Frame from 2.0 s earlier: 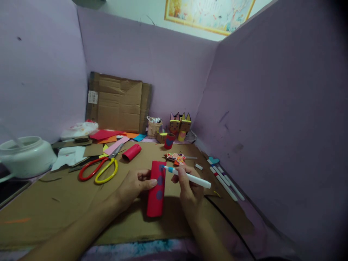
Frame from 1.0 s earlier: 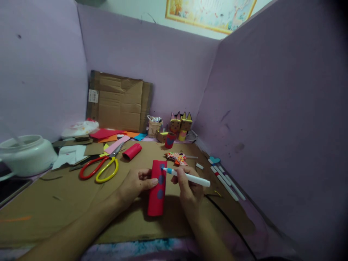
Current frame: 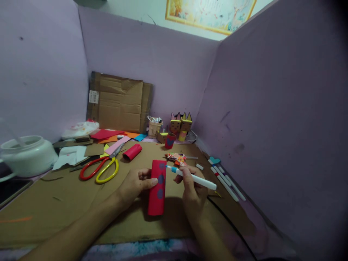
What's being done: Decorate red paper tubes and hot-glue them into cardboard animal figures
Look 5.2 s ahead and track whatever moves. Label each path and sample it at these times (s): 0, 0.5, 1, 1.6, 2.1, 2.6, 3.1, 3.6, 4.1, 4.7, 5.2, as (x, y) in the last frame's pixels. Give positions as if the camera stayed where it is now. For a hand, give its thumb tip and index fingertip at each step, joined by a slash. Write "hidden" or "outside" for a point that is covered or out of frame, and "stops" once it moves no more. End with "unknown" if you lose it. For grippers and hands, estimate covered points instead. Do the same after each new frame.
right hand: (185, 169)/(179, 174) (180, 170)/(174, 175) (177, 172)/(171, 178) (179, 170)/(172, 179) (179, 171)/(173, 179) (178, 171)/(172, 181) (184, 169)/(178, 174) (180, 169)/(174, 176) (179, 170)/(173, 178) (183, 170)/(178, 176) (180, 170)/(174, 176)

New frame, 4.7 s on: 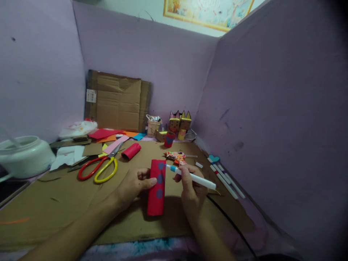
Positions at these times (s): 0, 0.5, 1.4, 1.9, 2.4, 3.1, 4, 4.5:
long red paper tube with blue dots: (157, 187) (158, 188) (157, 188) (157, 188) (157, 187) (157, 187) (149, 177) (158, 171)
white marker with blue tip: (192, 176) (188, 176) (186, 177) (187, 176) (192, 177) (187, 176) (182, 158) (176, 148)
left hand: (162, 181)/(161, 178) (163, 182)/(162, 179) (163, 181)/(163, 178) (162, 181)/(162, 177) (162, 180)/(161, 177) (162, 181)/(161, 178) (149, 167)/(153, 157) (155, 171)/(158, 163)
right hand: (183, 169)/(177, 175) (180, 169)/(174, 175) (177, 170)/(172, 178) (179, 169)/(173, 175) (184, 168)/(178, 175) (178, 170)/(173, 175) (171, 159)/(175, 149) (166, 148)/(170, 143)

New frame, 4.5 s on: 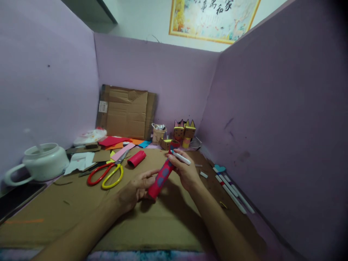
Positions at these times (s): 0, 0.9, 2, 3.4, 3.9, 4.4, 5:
long red paper tube with blue dots: (162, 178) (147, 138) hidden (154, 177) (150, 178) stops
white marker with blue tip: (180, 157) (201, 148) (197, 157) (188, 159) (192, 157) (180, 139) (160, 141)
short plain red paper tube: (136, 158) (136, 158) (136, 158) (136, 158) (136, 158) (140, 155) (146, 153)
short red paper tube with blue oval: (175, 146) (175, 146) (175, 146) (175, 146) (175, 146) (173, 148) (158, 152)
left hand: (158, 179)/(162, 171) (147, 146)/(148, 145) unknown
right hand: (169, 156)/(174, 151) (193, 144)/(197, 141) (185, 155)/(190, 151) (178, 159)/(182, 155) (181, 159)/(185, 152) (171, 143)/(179, 136) (158, 152)/(157, 141)

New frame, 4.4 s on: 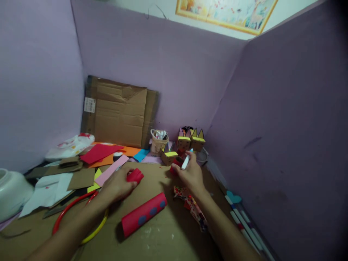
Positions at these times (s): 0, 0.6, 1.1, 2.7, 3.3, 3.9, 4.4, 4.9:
long red paper tube with blue dots: (144, 214) (144, 214) (144, 214) (144, 214) (144, 214) (124, 196) (107, 182) (107, 182)
white marker with blue tip: (187, 160) (162, 170) (164, 173) (186, 174) (188, 178) (190, 182) stops
short plain red paper tube: (134, 178) (141, 177) (142, 180) (140, 177) stops
short red paper tube with blue oval: (176, 167) (157, 179) (157, 180) (155, 179) (155, 179) (161, 177) (160, 194) (157, 203)
left hand: (137, 181)/(136, 170) (144, 183)/(144, 170) (142, 190)/(146, 171) (131, 186)/(136, 171) (144, 191)/(139, 192) unknown
right hand: (174, 163)/(185, 152) (157, 183)/(156, 165) (155, 181)/(160, 165) (193, 178)/(188, 169) (171, 175)/(171, 164) (157, 176)/(158, 164) (155, 188)/(155, 176) (166, 159)/(175, 152)

